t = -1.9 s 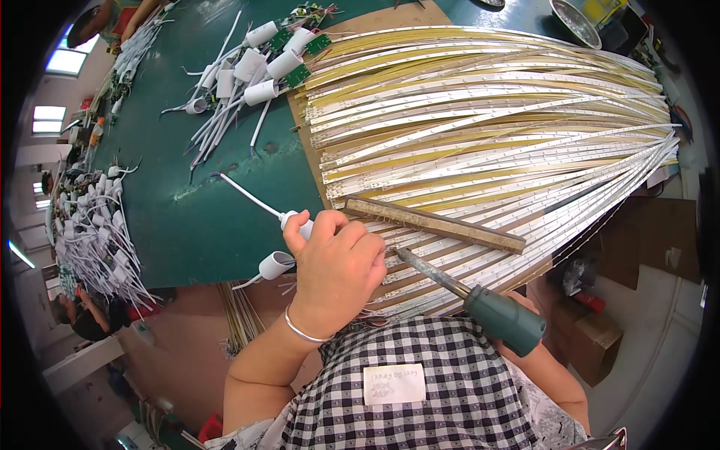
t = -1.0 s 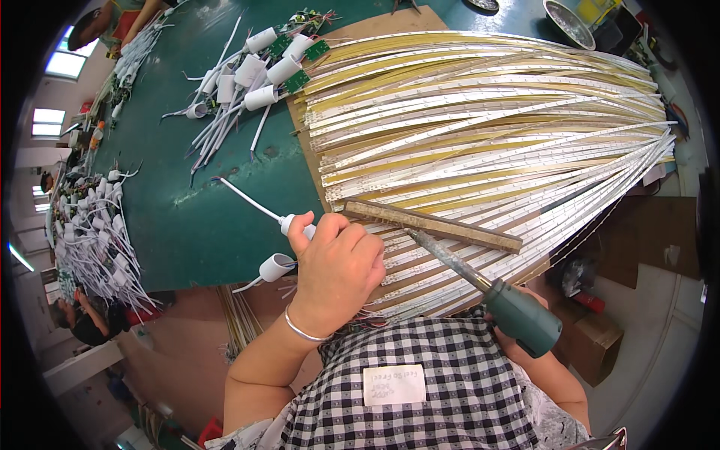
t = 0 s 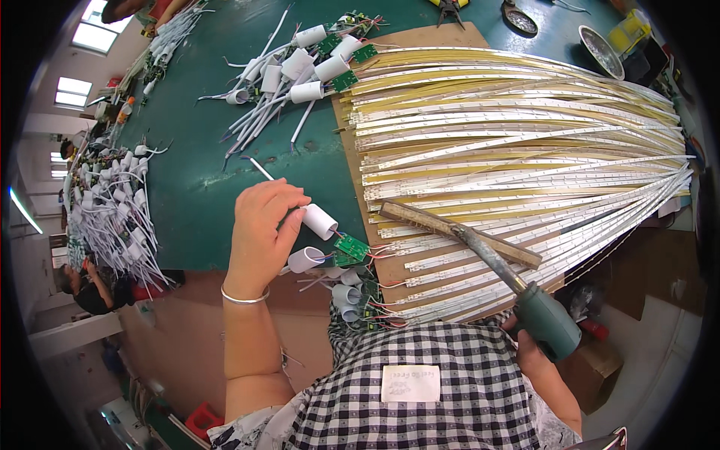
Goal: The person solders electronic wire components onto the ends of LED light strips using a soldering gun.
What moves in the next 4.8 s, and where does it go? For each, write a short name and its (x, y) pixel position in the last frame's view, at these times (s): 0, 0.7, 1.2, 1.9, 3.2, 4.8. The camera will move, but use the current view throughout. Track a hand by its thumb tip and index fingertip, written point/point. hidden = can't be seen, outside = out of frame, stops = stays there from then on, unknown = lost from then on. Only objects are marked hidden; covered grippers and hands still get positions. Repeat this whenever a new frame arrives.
green soldering gun: (543, 315) (568, 294) (569, 300) (556, 313) (520, 325) (517, 323)
white socket with wire and circuit board: (306, 92) (306, 92) (305, 90) (324, 196) (323, 236) (316, 232)
left hand: (300, 215)/(304, 205) (282, 132)/(281, 124) (369, 65)/(369, 64) (377, 246)/(385, 238) (385, 277)/(397, 271) (387, 268)/(389, 272)
right hand: (516, 328)/(513, 307) (541, 314)/(538, 285) (543, 320)/(540, 289) (534, 333)/(529, 300) (498, 342)/(497, 326) (497, 340)/(493, 323)

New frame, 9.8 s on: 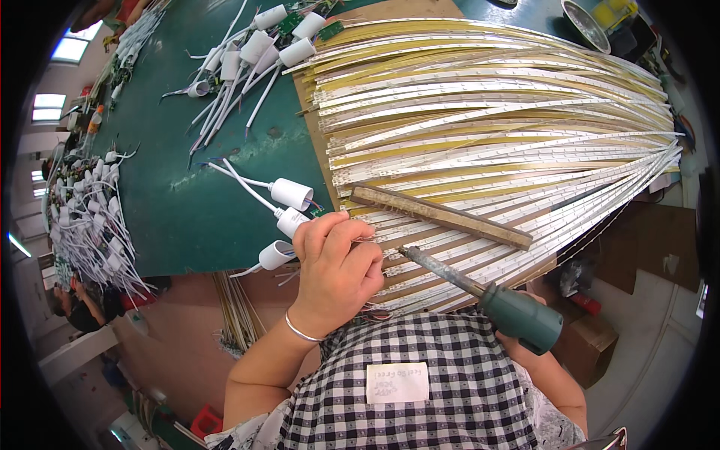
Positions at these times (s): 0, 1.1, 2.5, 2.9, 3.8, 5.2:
green soldering gun: (514, 313) (520, 313) (555, 274) (556, 276) (557, 277) (514, 318)
white socket with wire and circuit board: (257, 46) (257, 46) (257, 46) (253, 50) (214, 167) (291, 254)
left hand: (367, 261)/(373, 259) (369, 261)/(373, 258) (303, 128)/(291, 106) (251, 75)/(241, 49) (276, 147)/(275, 140) (372, 271)/(382, 265)
right hand: (492, 329)/(491, 307) (493, 333)/(492, 306) (527, 297)/(521, 273) (530, 299)/(526, 273) (532, 300)/(527, 272) (492, 331)/(490, 313)

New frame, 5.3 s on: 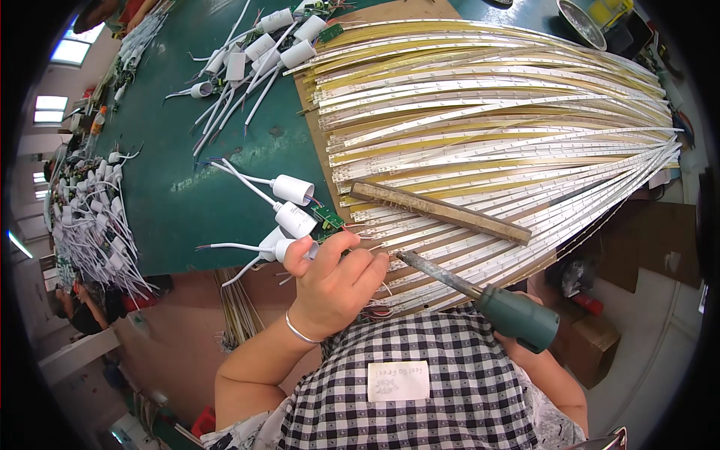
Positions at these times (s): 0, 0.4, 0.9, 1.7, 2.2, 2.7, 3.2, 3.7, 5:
green soldering gun: (510, 314) (503, 310) (521, 316) (516, 313) (512, 316) (503, 314) (526, 310) (524, 311) (530, 290)
left hand: (371, 267)/(381, 261) (372, 267)/(380, 260) (368, 270)/(379, 259) (374, 266)/(378, 261) (372, 266)/(378, 261) (372, 270)/(378, 264) (372, 268)/(378, 262) (374, 265)/(380, 259) (385, 280)/(390, 278)
right hand: (490, 328)/(486, 311) (486, 322)/(480, 309) (495, 328)/(494, 311) (498, 324)/(494, 304) (492, 323)/(488, 304) (486, 331)/(488, 307) (497, 327)/(498, 303) (498, 327)/(499, 304) (504, 310)/(505, 291)

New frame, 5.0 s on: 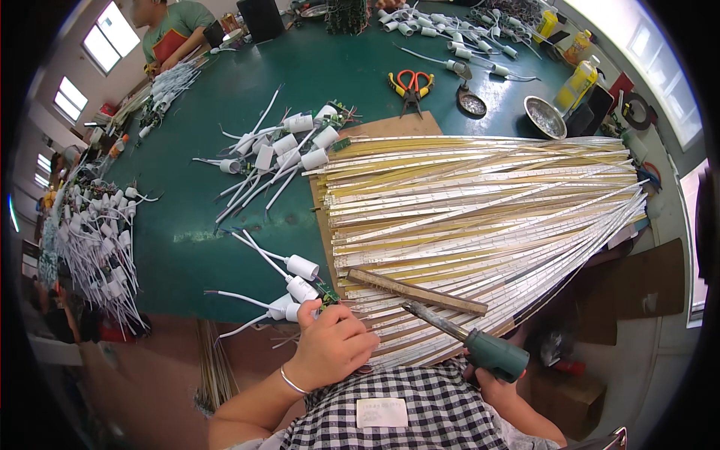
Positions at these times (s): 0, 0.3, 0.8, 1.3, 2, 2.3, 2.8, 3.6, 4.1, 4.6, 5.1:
green soldering gun: (493, 352) (493, 346) (498, 342) (498, 343) (498, 339) (501, 339) (520, 324) (528, 300) (516, 320) (513, 330) (511, 336)
white socket with wire and circuit board: (297, 313) (298, 317) (297, 316) (297, 315) (295, 312) (297, 314) (309, 305) (313, 304) (300, 311) stops
left hand: (369, 345)/(373, 343) (373, 345)/(376, 343) (375, 341)/(376, 339) (372, 343)/(373, 339) (367, 338)/(372, 331) (368, 336)/(367, 338) (378, 340)/(382, 328) (388, 336)/(393, 322) (375, 335)/(382, 326) (367, 337)/(374, 325) (366, 334)/(369, 327)
right hand: (471, 371)/(471, 355) (473, 366)/(473, 346) (477, 362)/(480, 337) (476, 364)/(479, 338) (477, 360)/(479, 335) (478, 360)/(481, 336) (496, 345)/(490, 330) (499, 326)/(493, 314) (499, 343)/(493, 326) (495, 350)/(492, 331) (492, 356)/(489, 338)

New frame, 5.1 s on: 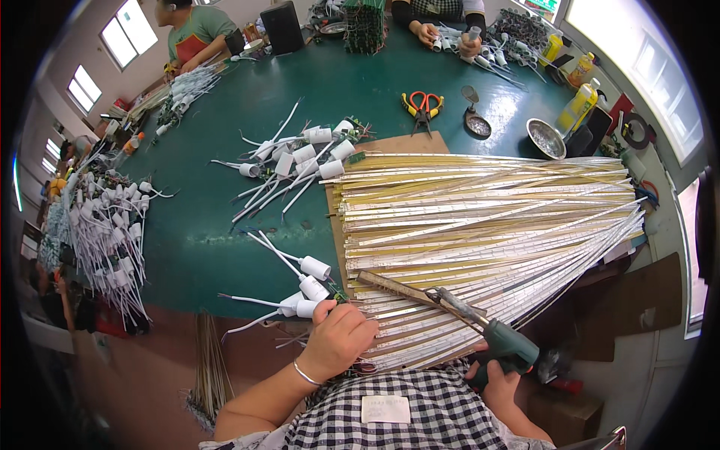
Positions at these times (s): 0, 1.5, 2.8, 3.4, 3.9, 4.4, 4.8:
green soldering gun: (509, 342) (497, 383) (477, 371) (496, 366) (502, 357) stops
left hand: (371, 335)/(374, 328) (371, 332)/(372, 330) (368, 328)/(372, 330) (370, 330)/(370, 329) (366, 329)/(371, 329) (366, 335)/(371, 329) (357, 337)/(361, 334)
right hand: (490, 360)/(488, 343) (466, 403)/(472, 382) (459, 383)/(458, 369) (476, 383)/(467, 362) (483, 375)/(470, 355) stops

